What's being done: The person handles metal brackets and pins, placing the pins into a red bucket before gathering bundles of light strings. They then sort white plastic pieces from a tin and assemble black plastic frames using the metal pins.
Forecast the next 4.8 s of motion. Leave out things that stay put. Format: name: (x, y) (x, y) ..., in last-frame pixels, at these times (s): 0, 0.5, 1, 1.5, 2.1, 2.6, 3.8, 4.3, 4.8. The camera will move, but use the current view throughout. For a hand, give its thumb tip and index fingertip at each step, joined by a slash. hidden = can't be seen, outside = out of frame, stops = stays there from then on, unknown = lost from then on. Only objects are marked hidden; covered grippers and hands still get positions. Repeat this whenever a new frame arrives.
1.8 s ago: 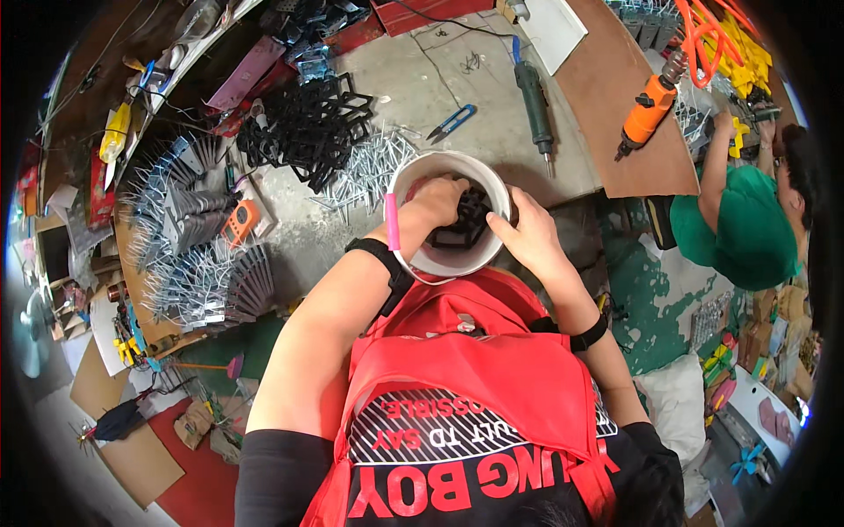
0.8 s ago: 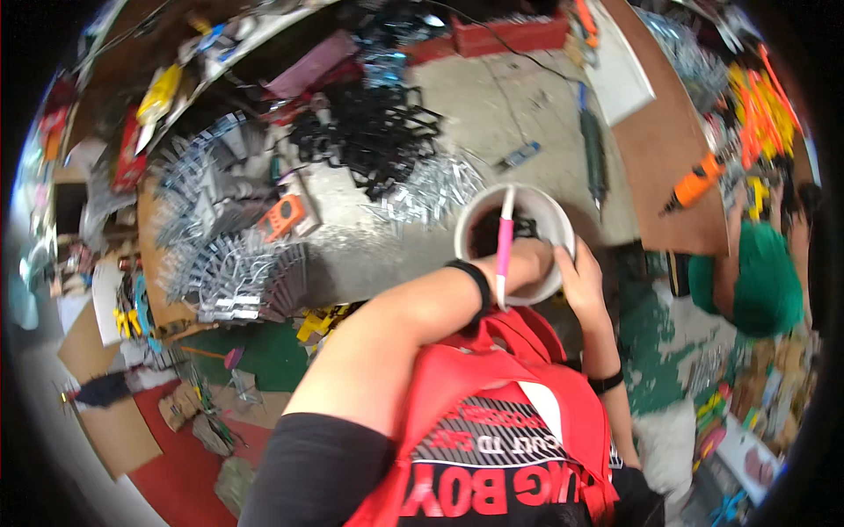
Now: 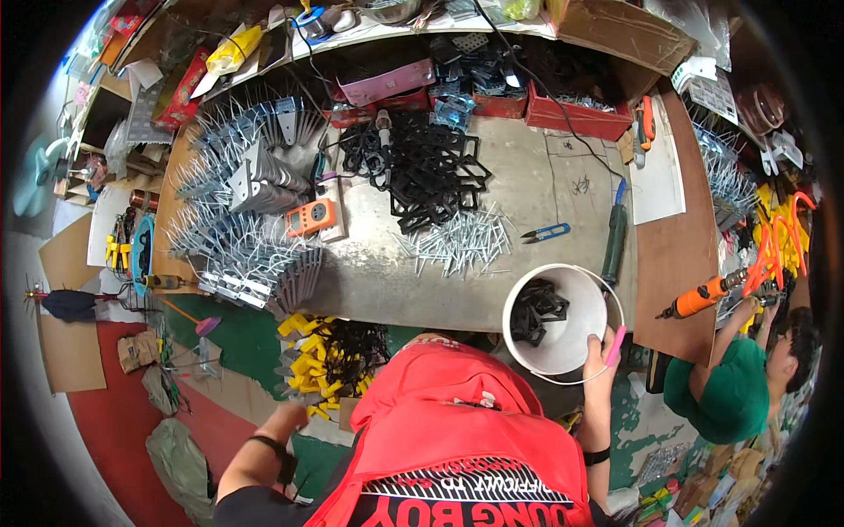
white bucket with pink label: (557, 319) (597, 227) (595, 182) stops
large banded bundle of red wired lights: hidden hidden hidden hidden hidden hidden (443, 283) (411, 298) (391, 289)
left hand: (301, 428)/(297, 425) (359, 358)/(357, 347) (394, 186)/(401, 166) outside outside outside (443, 312)/(430, 289) (408, 319)/(412, 314) (394, 313)/(398, 310)
right hand: (595, 338)/(596, 323) (629, 255)/(624, 250) (658, 245)/(655, 240) outside outside outside (440, 307)/(434, 285) (434, 303)/(423, 296) (413, 298)/(408, 294)

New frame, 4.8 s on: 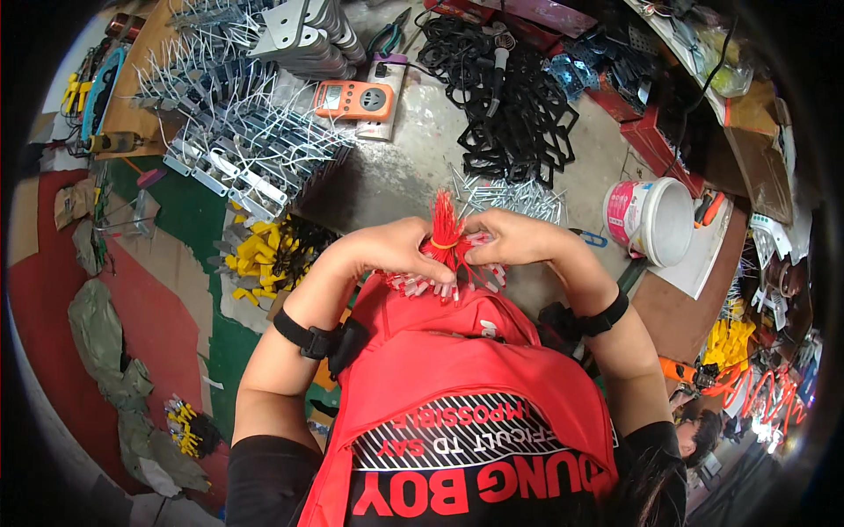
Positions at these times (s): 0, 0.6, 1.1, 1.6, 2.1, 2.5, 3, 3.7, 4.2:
large banded bundle of red wired lights: (443, 242) (432, 233) (404, 231) (381, 217) (380, 197) (408, 183) (374, 185) (414, 173) (422, 174)
small bunch of red wired lights: hidden (475, 251) (449, 254) (441, 123) (421, 98) stops
single red wire: hidden hidden hidden hidden hidden hidden (467, 146) (664, 4) hidden
left hand: (447, 280)/(446, 271) (428, 258)/(427, 256) (420, 251)/(427, 246) (418, 229)/(419, 213) (407, 209)/(414, 178) (444, 213)/(441, 167) (403, 190)/(396, 193) (443, 171)/(432, 175) (455, 179)/(446, 174)
right hand: (469, 264)/(455, 250) (449, 256)/(445, 251) (436, 248)/(447, 267) (423, 111)/(437, 124) (445, 162)/(445, 156) (454, 203)/(453, 200) (472, 151)/(469, 160) (687, 18)/(681, 6) unknown

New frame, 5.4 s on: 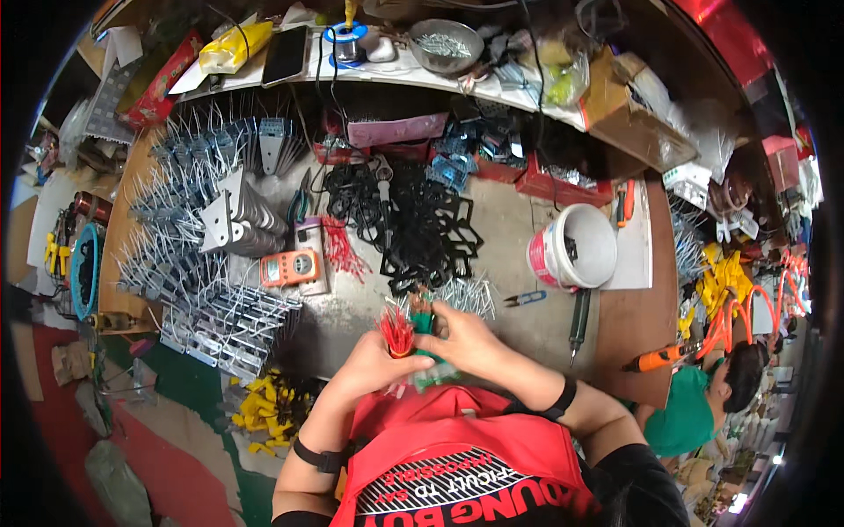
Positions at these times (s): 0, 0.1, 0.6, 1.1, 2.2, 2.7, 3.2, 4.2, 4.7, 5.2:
large banded bundle of red wired lights: (397, 339) (399, 357) (438, 387) (432, 392) (429, 378) (372, 368) (330, 370) (419, 249) (494, 19) hidden
large bundle of green wired lights: (423, 333) (424, 375) (453, 397) (450, 409) (443, 392) (394, 396) (360, 379) (443, 228) hidden hidden
small bunch of green wired lights: hidden hidden hidden hidden hidden (412, 380) (368, 246) stops
left hand: (420, 370)/(417, 348) (419, 382)/(416, 364) (434, 404)/(430, 380) (445, 415)/(444, 391) (430, 395)/(422, 377) (381, 377)/(371, 358) (351, 373)/(339, 365) (453, 253)/(442, 241) (476, 1)/outside (488, 25)/(478, 17)
right hand: (416, 340)/(426, 318) (423, 370)/(422, 341) (458, 410)/(449, 391) (460, 414)/(450, 396) (445, 404)/(432, 383) (417, 393)/(425, 388) (353, 261)/(368, 258) (499, 323)/(493, 314) (525, 338)/(523, 330) unknown

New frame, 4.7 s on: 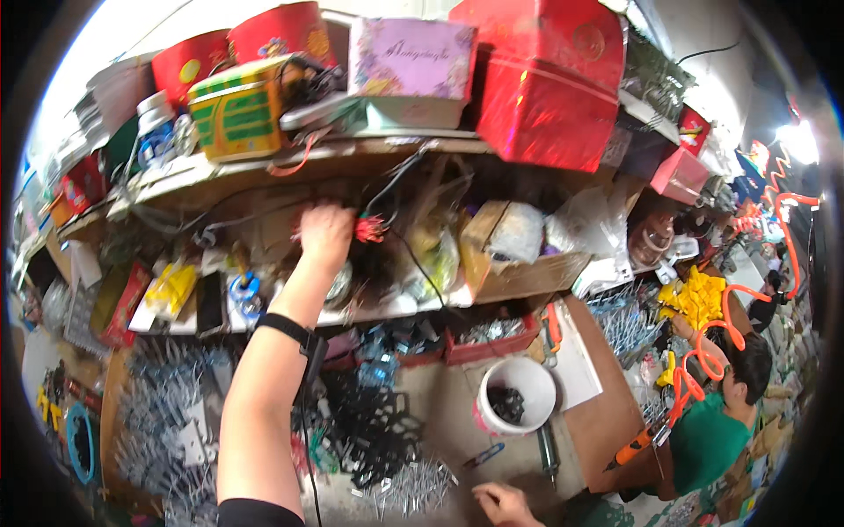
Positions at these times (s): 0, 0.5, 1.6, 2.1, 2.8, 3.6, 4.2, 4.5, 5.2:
handful of white plastic pieces: hidden hidden hidden hidden outside (310, 502) stops
round red decorated tin: (281, 40) (281, 40) (281, 40) (281, 40) (281, 40) (281, 40) (281, 40) (269, 44) (82, 78)
left hand: (340, 218)/(343, 207) (364, 229)/(356, 221) (358, 514)/(362, 504) (349, 523)/(353, 516) outside (335, 521)/(311, 512) (332, 518)/(342, 522) (336, 522)/outside outside
right hand: (480, 495)/(476, 489) (626, 108)/(609, 94) (403, 157)/(403, 154) outside outside (325, 498)/(329, 494) outside (284, 37)/(294, 9) outside

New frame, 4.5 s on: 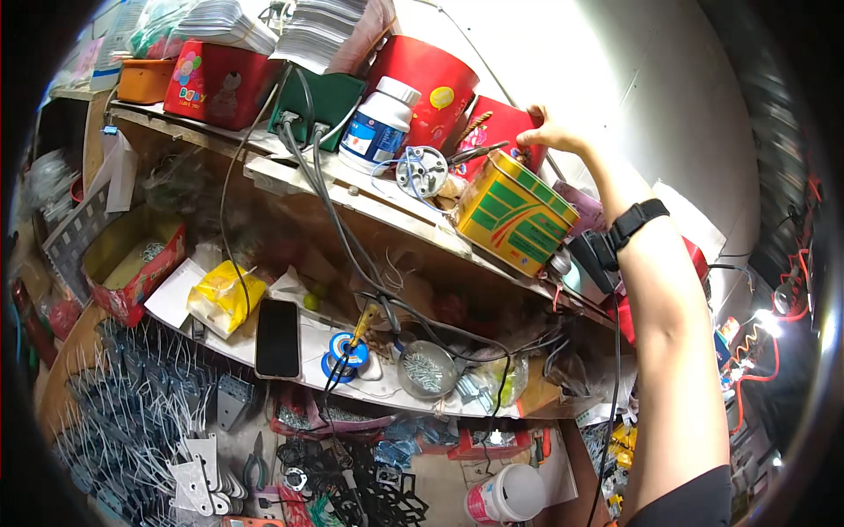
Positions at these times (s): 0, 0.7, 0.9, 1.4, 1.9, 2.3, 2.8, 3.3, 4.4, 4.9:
round red decorated tin: (501, 133) (743, 336) (554, 524) outside outside outside outside outside (689, 191) hidden
right hand: (515, 139)/(523, 113) (722, 439)/(737, 434) outside outside outside outside outside outside (725, 205)/(730, 177) unknown

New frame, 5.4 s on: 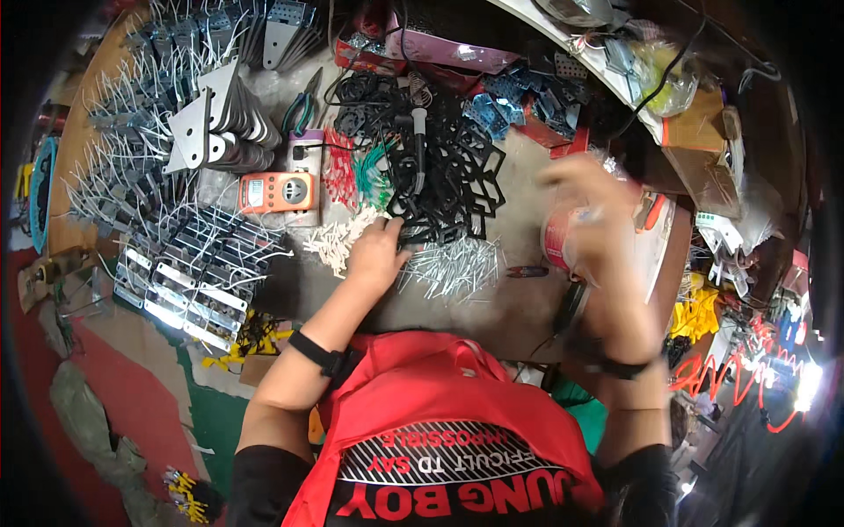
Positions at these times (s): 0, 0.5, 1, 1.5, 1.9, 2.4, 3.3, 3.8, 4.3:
stack of black plastic frames: hidden (409, 219) (413, 250) (414, 277) (410, 274) (444, 263) (378, 275) (407, 236) (422, 235)
black plastic frame: hidden (472, 218) (478, 247) (427, 286) hidden hidden hidden hidden hidden
left hand: (409, 248)/(405, 222) (410, 243)/(412, 232) (403, 257)/(404, 245) (413, 273)/(413, 263) (413, 273)/(411, 255) (438, 257)/(439, 241) (398, 260)/(387, 256) (412, 217)/(410, 210) (426, 220)/(425, 216)
right hand: (573, 209)/(569, 184) (469, 221)/(474, 213) (476, 237)/(471, 236) (430, 279)/(429, 256) (477, 236)/(485, 231) (471, 280)/(469, 277) (485, 204)/(481, 205) (456, 183)/(457, 179) (452, 199)/(452, 199)

